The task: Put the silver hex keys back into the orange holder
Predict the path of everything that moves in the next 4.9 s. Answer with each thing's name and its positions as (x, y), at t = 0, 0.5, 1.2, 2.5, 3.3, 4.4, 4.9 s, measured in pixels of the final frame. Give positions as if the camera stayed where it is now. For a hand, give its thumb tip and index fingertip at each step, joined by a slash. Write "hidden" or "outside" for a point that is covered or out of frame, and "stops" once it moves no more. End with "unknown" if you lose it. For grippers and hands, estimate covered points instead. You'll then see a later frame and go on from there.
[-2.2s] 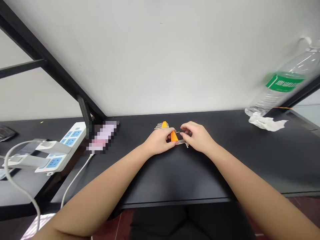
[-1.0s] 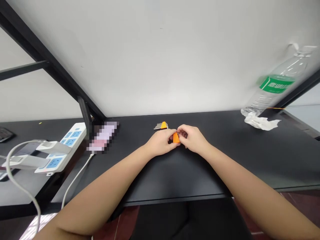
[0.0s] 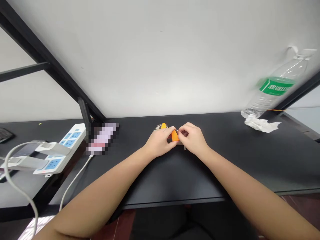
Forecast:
large silver hex key: (179, 144) (179, 144) (179, 144) (179, 144) (181, 141) (177, 138) hidden
tiny silver hex key: (178, 131) (185, 134) hidden hidden hidden hidden hidden
left hand: (177, 140)/(175, 136) (173, 140)/(172, 131) (174, 140)/(172, 129) (176, 141)/(175, 128) (172, 140)/(173, 130) (176, 142)/(176, 133) (171, 140)/(175, 129)
right hand: (181, 134)/(180, 136) (192, 139)/(194, 142) (187, 142)/(186, 144) (184, 146)/(185, 143) (190, 140)/(189, 141) (180, 141)/(175, 139) (192, 138)/(190, 141)

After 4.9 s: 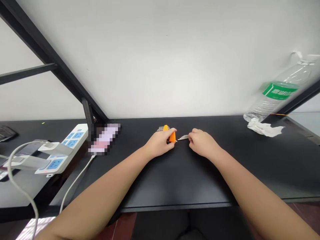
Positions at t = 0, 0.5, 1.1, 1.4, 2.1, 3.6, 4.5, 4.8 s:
right hand: (194, 141)/(193, 143) (193, 139)/(189, 140) (191, 137)/(190, 139) (189, 136)/(188, 141) (189, 137)/(188, 141) (191, 137)/(188, 139) (186, 137)/(183, 140) (186, 138)/(181, 137)

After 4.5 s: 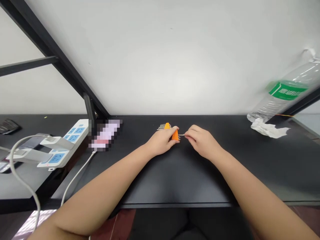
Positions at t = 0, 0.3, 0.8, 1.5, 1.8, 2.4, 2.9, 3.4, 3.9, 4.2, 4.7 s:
left hand: (178, 141)/(179, 130) (179, 143)/(180, 135) (180, 141)/(179, 130) (179, 141)/(179, 130) (180, 142)/(179, 130) (182, 145)/(181, 137) (181, 142)/(181, 131) stops
right hand: (188, 136)/(185, 139) (188, 137)/(183, 136) (194, 135)/(192, 138) (190, 136)/(187, 138) (190, 135)/(186, 137) (185, 137)/(182, 140) (195, 134)/(192, 135) (198, 137)/(197, 140) (190, 136)/(189, 139) (191, 135)/(188, 138) (191, 134)/(189, 138)

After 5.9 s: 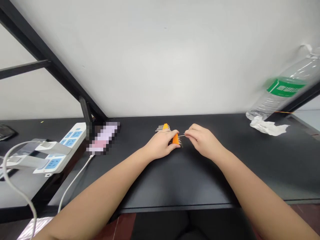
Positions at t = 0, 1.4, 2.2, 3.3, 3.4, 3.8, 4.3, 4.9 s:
small silver hex key: hidden (186, 132) (188, 135) (182, 135) (182, 135) (181, 135) (182, 139) hidden
right hand: (188, 135)/(185, 138) (194, 134)/(190, 134) (194, 136)/(194, 140) (188, 136)/(187, 139) (188, 136)/(186, 139) (188, 136)/(186, 140) (182, 138)/(182, 138) (192, 132)/(188, 129)

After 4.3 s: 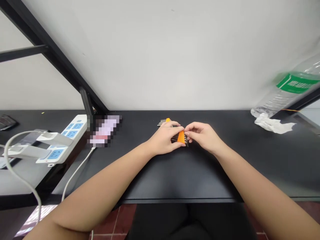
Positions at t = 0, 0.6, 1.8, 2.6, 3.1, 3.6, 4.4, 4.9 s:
tiny silver hex key: hidden (190, 127) (185, 130) (186, 131) (185, 132) hidden hidden hidden
right hand: (185, 132)/(185, 133) (195, 127)/(191, 124) (192, 131)/(190, 135) (192, 131)/(190, 135) (186, 132)/(188, 134) (184, 129)/(187, 135) (181, 130)/(184, 135) (183, 131)/(187, 136)

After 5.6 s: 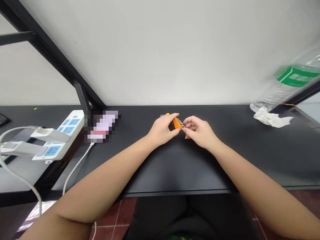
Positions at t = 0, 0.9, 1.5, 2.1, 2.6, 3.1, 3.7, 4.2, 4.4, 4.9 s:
large silver hex key: hidden (183, 125) (190, 121) (184, 131) (184, 131) (184, 131) hidden hidden hidden hidden
medium silver hex key: hidden hidden hidden hidden (184, 121) (185, 129) hidden hidden hidden hidden
left hand: (179, 128)/(179, 115) (179, 128)/(178, 119) (175, 128)/(174, 120) (178, 129)/(178, 118) (175, 129)/(176, 118) (176, 129)/(175, 118) (179, 131)/(181, 121) (177, 129)/(176, 118) (178, 131)/(178, 119) (179, 132)/(181, 121)
right hand: (183, 128)/(184, 125) (186, 127)/(185, 125) (198, 121)/(194, 120) (190, 129)/(186, 126) (194, 123)/(190, 121) (194, 131)/(189, 130) (187, 127)/(185, 126) (191, 132)/(189, 130) (190, 131)/(188, 130) (188, 127)/(185, 123)

